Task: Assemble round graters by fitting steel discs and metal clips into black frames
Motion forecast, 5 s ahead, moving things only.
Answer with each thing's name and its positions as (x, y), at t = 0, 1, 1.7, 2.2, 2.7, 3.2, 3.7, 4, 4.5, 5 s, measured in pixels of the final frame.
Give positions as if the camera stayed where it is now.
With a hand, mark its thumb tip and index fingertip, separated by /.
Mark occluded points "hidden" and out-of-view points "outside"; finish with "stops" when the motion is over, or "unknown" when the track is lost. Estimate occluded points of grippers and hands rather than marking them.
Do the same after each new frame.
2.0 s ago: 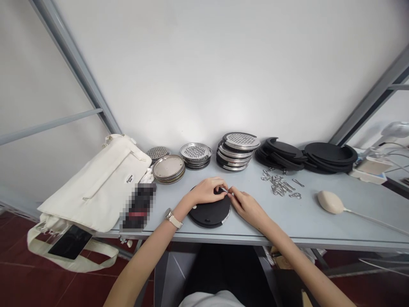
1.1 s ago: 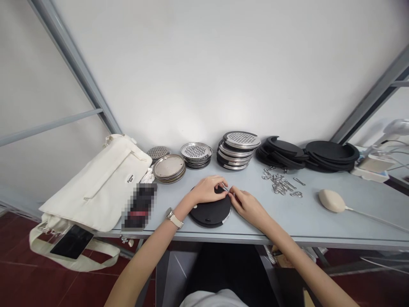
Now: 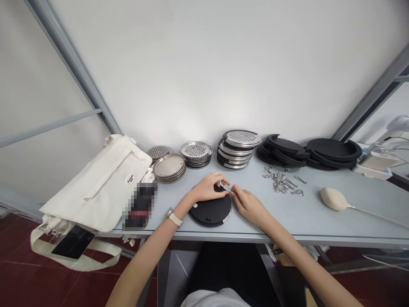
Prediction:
left hand: (227, 193)/(230, 186) (223, 186)/(225, 187) (225, 186)/(224, 188) (227, 192)/(228, 189) stops

